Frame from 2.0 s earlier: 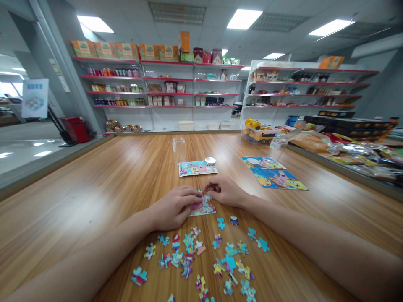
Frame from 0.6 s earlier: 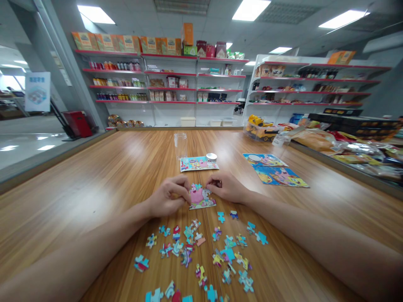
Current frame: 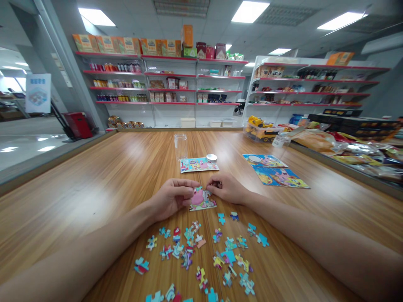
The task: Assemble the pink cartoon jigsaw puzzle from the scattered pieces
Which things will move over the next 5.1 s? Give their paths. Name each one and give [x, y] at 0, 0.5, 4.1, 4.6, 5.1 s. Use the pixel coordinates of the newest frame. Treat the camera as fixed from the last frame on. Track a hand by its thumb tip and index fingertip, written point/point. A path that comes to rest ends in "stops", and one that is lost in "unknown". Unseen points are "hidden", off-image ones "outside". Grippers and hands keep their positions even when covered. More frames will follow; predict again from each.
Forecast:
left hand: [195, 193]/[200, 190] [188, 179]/[186, 180] [204, 206]/[208, 203] [195, 201]/[203, 199] [195, 201]/[202, 198]
right hand: [208, 188]/[208, 191] [208, 188]/[207, 191] [209, 190]/[206, 191] [198, 232]/[195, 227] [204, 230]/[204, 228]

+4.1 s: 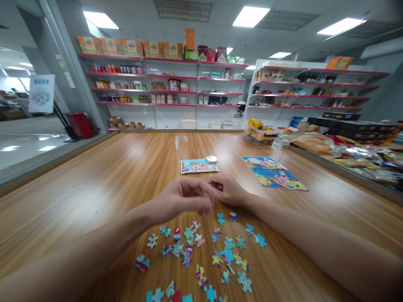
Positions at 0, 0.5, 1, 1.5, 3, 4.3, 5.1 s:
small white multicolored puzzle piece: [195, 226] [195, 226] [199, 229] [200, 229] [206, 190] stops
left hand: [204, 206]/[207, 203] [195, 202]/[203, 200] [195, 201]/[201, 199] [195, 201]/[200, 199] [194, 199]/[206, 194] [196, 206]/[211, 205] [200, 203]/[215, 203]
right hand: [209, 191]/[206, 191] [198, 232]/[194, 226] [204, 230]/[203, 228] [202, 231]/[200, 229] [209, 185]/[207, 185] [208, 186]/[206, 188] [211, 181]/[208, 182]

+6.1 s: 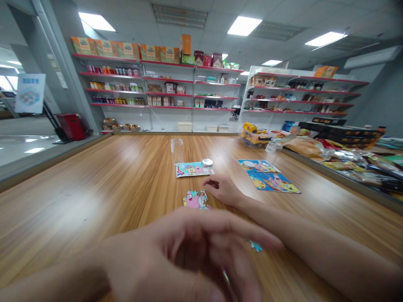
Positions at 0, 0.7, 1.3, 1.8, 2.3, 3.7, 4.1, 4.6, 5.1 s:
left hand: [222, 282]/[257, 235] [189, 209]/[198, 206] [186, 204]/[191, 206] [187, 204]/[191, 207] [187, 204]/[192, 206] [165, 180]/[169, 200] [183, 191]/[188, 167] [192, 204]/[198, 176] [194, 205]/[198, 175]
right hand: [207, 187]/[204, 187] [210, 208]/[205, 206] [208, 207]/[207, 206] [208, 205]/[207, 205] [209, 202]/[206, 204] [214, 185]/[207, 176] [202, 195]/[197, 174] [203, 193]/[198, 182] [203, 197]/[197, 180]

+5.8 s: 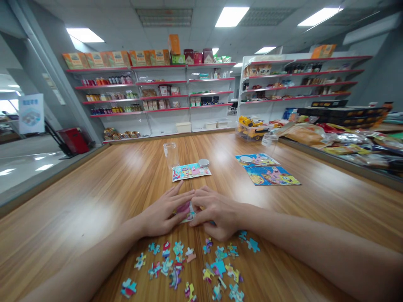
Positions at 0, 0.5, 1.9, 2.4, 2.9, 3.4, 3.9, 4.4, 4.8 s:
partly assembled pink cartoon puzzle: [188, 211] [187, 211] [184, 211] stops
left hand: [189, 215]/[199, 195] [187, 215]/[198, 200] [182, 210]/[192, 204] [182, 206]/[186, 206] [178, 202]/[182, 204] [179, 200]/[179, 204] [180, 202]/[186, 201] [184, 213]/[192, 214] [184, 214]/[191, 214]
right hand: [204, 223]/[193, 228] [210, 225]/[207, 233] [192, 205]/[202, 213] [193, 205]/[182, 207] [196, 205]/[189, 208] [203, 213]/[203, 219] [194, 252]/[193, 246] [197, 262]/[197, 256] [198, 265]/[198, 267]

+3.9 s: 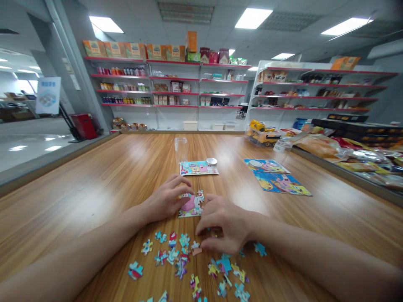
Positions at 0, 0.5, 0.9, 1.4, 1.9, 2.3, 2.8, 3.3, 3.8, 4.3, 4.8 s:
peach and white puzzle piece: [196, 248] [199, 252] [196, 255] [192, 253] [197, 251] [198, 255] [199, 253] [200, 251] [202, 249] [197, 207] [200, 196]
left hand: [188, 197]/[194, 196] [192, 207]/[199, 209] [191, 208]/[199, 209] [191, 208]/[198, 209] [191, 209]/[198, 210] [191, 208]/[200, 209] [191, 209]/[199, 210] [192, 209]/[197, 211] [191, 209]/[199, 210] [191, 209]/[198, 212] [191, 212]/[201, 211]
right hand: [201, 247]/[200, 241] [203, 256]/[203, 251] [204, 260]/[204, 262] [194, 258]/[199, 252] [200, 252]/[197, 250] [202, 258]/[199, 252] [206, 259]/[200, 253] [202, 255]/[204, 243] [205, 256]/[202, 254] [201, 213]/[199, 218] [203, 196]/[198, 194]

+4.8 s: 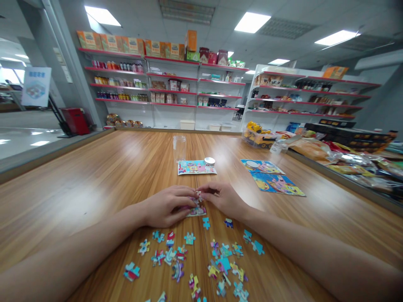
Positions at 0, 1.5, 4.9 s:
right hand: [202, 195]/[197, 193] [204, 201]/[202, 202] [206, 194]/[206, 198]

